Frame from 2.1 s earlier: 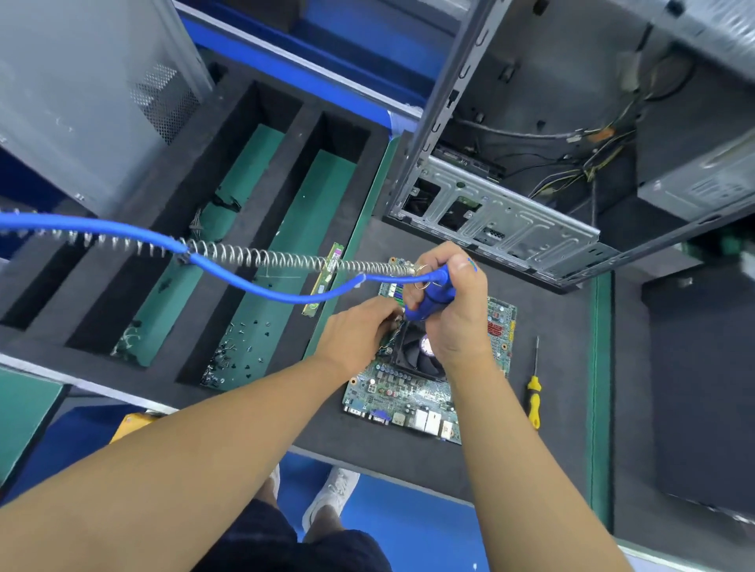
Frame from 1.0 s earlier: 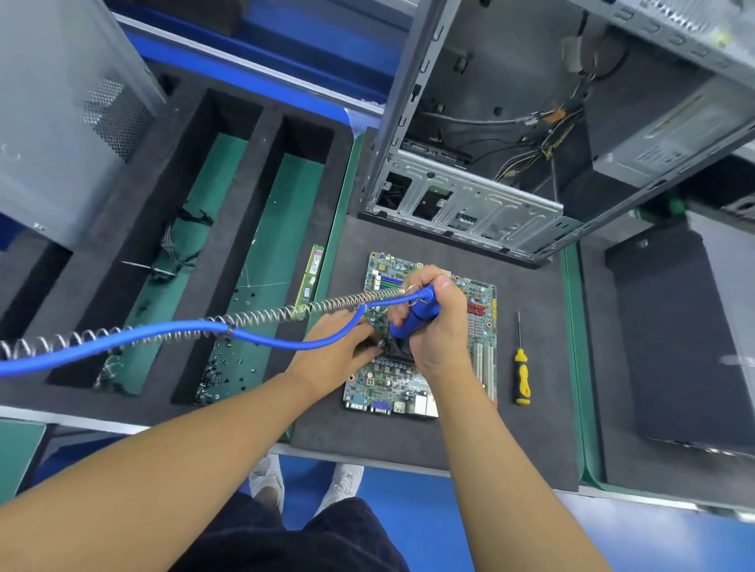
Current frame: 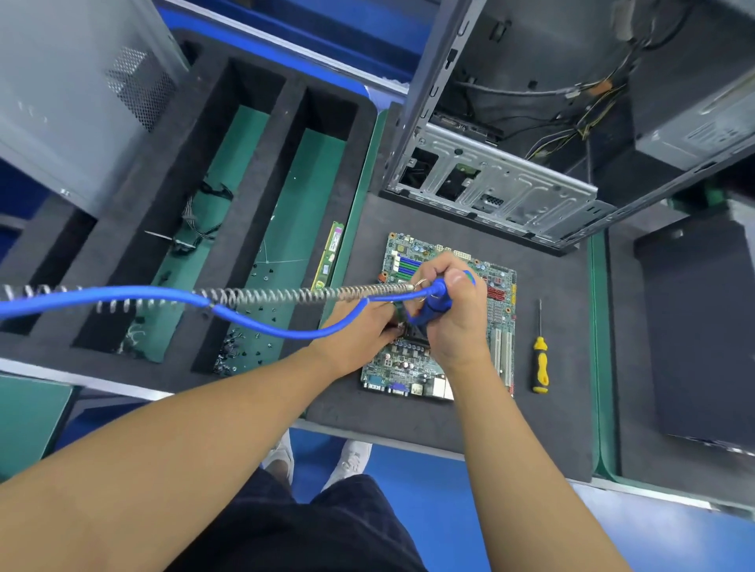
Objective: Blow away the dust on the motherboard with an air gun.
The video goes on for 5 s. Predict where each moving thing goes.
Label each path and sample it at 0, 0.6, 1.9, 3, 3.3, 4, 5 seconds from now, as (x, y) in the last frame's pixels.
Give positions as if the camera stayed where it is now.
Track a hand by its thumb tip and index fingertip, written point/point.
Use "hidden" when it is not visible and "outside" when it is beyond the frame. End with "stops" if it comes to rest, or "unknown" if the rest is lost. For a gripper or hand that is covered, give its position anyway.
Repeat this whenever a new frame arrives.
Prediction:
blue air gun: (433, 303) (441, 303) (434, 301) (578, 348) (576, 340) (583, 344) (627, 340)
left hand: (400, 322)/(390, 316) (398, 326)/(386, 322) (400, 323)/(387, 315) (463, 372)/(455, 311) (461, 356)/(443, 322) (464, 355)/(456, 311) (471, 358)/(454, 316)
right hand: (436, 269)/(420, 282) (445, 273)/(428, 285) (438, 261)/(421, 279) (538, 294)/(520, 315) (528, 290)/(515, 308) (525, 292)/(519, 308) (561, 273)/(533, 296)

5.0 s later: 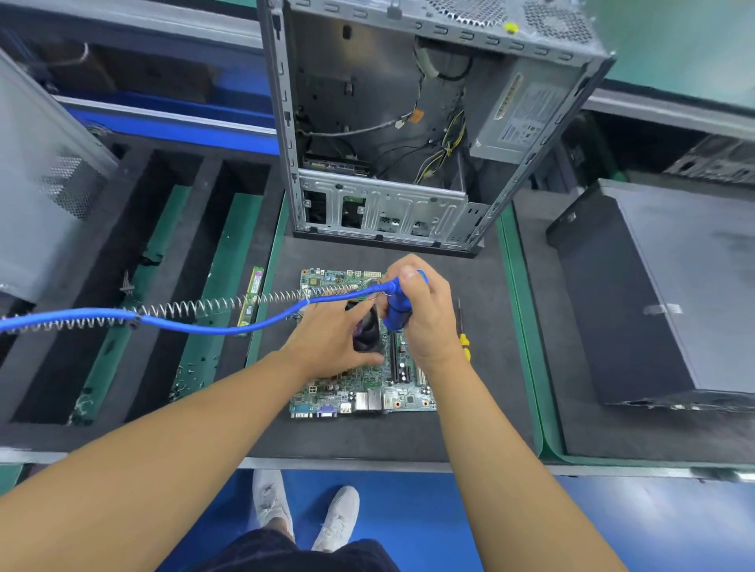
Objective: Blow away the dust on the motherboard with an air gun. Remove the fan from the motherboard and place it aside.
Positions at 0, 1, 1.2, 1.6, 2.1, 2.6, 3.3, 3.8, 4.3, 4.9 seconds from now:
blue air gun: (398, 305) (238, 320) (143, 352) outside outside outside outside stops
black CPU fan with heatsink: (366, 329) (366, 329) (366, 329) (366, 329) (366, 329) (366, 329) (366, 329) (366, 329) (343, 328) (339, 325)
left hand: (380, 363)/(357, 327) (257, 314)/(275, 308) (117, 312)/(145, 325) outside outside outside outside (154, 343)/(171, 339) (308, 352)/(313, 314) (334, 375)/(316, 308)
right hand: (395, 267)/(393, 292) (237, 342)/(213, 317) (146, 370)/(96, 354) outside outside outside outside (156, 371)/(152, 381) (340, 363)/(346, 283) (340, 353)/(349, 294)

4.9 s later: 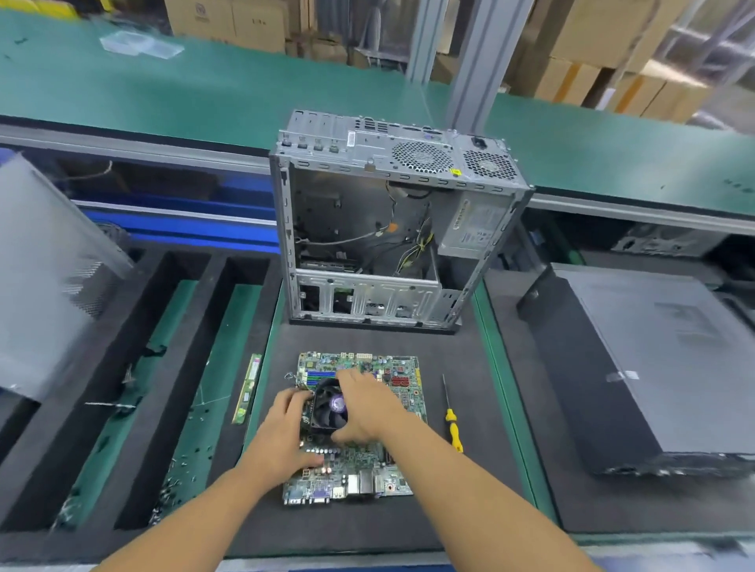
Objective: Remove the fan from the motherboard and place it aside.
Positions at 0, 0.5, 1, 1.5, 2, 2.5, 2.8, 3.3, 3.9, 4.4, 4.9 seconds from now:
black CPU fan with heatsink: (332, 407) (341, 398) (348, 378) (370, 370) (282, 382) (152, 363) (126, 334) (124, 314) (138, 331) (146, 346) (151, 346)
black cable bundle: (132, 383) (132, 383) (132, 383) (132, 383) (132, 383) (132, 383) (132, 383) (138, 384) (138, 386) (118, 384) (110, 424)
left hand: (327, 459)/(310, 391) (328, 452)/(321, 377) (333, 403)/(318, 366) (359, 356)/(358, 358) (261, 361)/(292, 366) (110, 399)/(120, 399) (124, 413)/(138, 373) (121, 427)/(132, 409) (116, 431)/(129, 414) (133, 411)/(139, 397) (187, 353)/(187, 362)
right hand: (333, 436)/(340, 376) (333, 425)/(350, 371) (338, 398)/(359, 362) (379, 359)/(375, 355) (279, 396)/(274, 342) (132, 380)/(164, 329) (101, 351)/(139, 306) (97, 334)/(133, 290) (128, 351)/(147, 315) (146, 361)/(163, 315) (200, 343)/(195, 339)

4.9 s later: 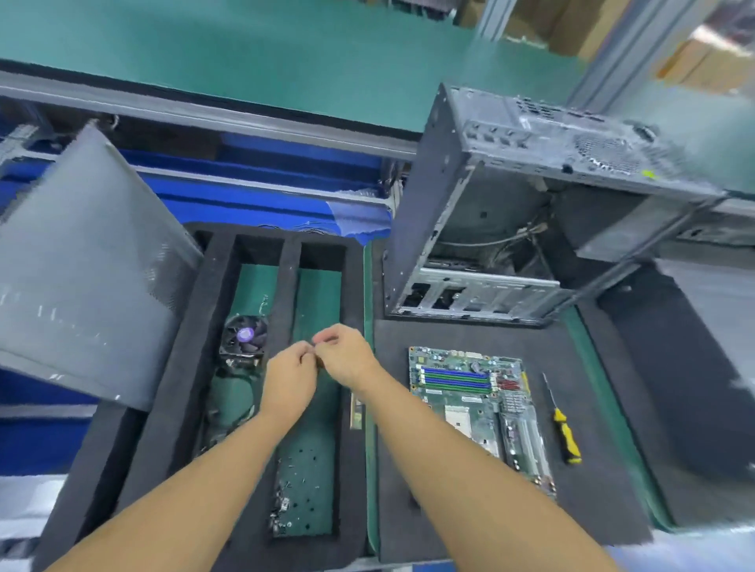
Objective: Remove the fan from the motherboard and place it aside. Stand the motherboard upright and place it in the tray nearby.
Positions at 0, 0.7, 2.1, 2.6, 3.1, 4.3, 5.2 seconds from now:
green motherboard: (478, 419) (472, 429) (483, 437) (478, 433) (450, 425) (201, 367) (117, 454)
black cable bundle: (226, 415) (226, 415) (226, 415) (226, 415) (226, 415) hidden (216, 402)
left hand: (304, 358)/(314, 371) (413, 408)/(398, 394) (438, 387)/(441, 395) (440, 393)/(439, 402) (410, 386)/(410, 409) (152, 323)/(148, 359) (38, 418)/(21, 443)
right hand: (319, 348)/(311, 343) (525, 414)/(510, 410) (447, 367)/(429, 374) (430, 369)/(428, 376) (394, 359)/(384, 370) (321, 398)/(314, 409) (239, 432)/(212, 411)

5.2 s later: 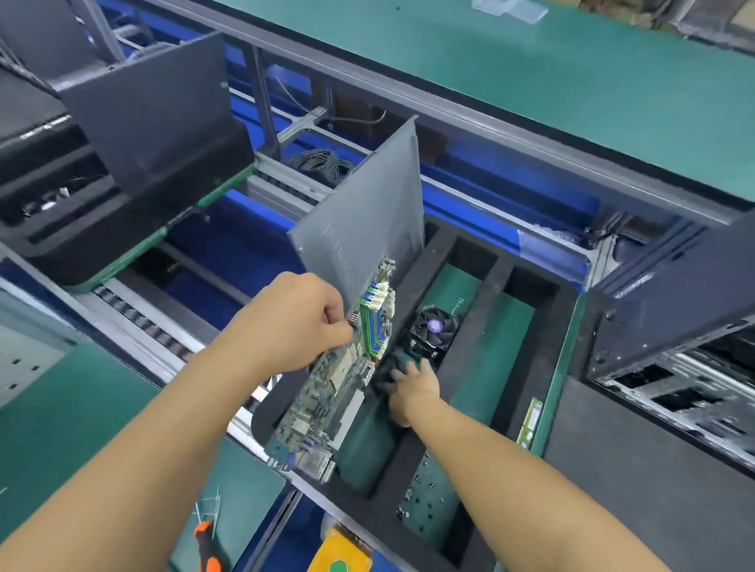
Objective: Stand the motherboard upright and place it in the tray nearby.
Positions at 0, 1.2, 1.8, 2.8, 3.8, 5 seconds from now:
green motherboard: (342, 375) (369, 393) (352, 384) (367, 371) stops
yellow-handled screwdriver: outside outside outside outside (241, 542) outside
black cable bundle: (392, 372) (420, 349) (421, 343) (426, 350) stops
left hand: (340, 326)/(330, 338) (366, 354)/(359, 365) (354, 309)/(345, 327) (603, 484)/(615, 495) (253, 563)/(255, 548) outside
right hand: (400, 407)/(384, 377) (440, 364)/(426, 331) (441, 381)/(416, 357) outside (251, 535)/(237, 513) outside/(191, 553)

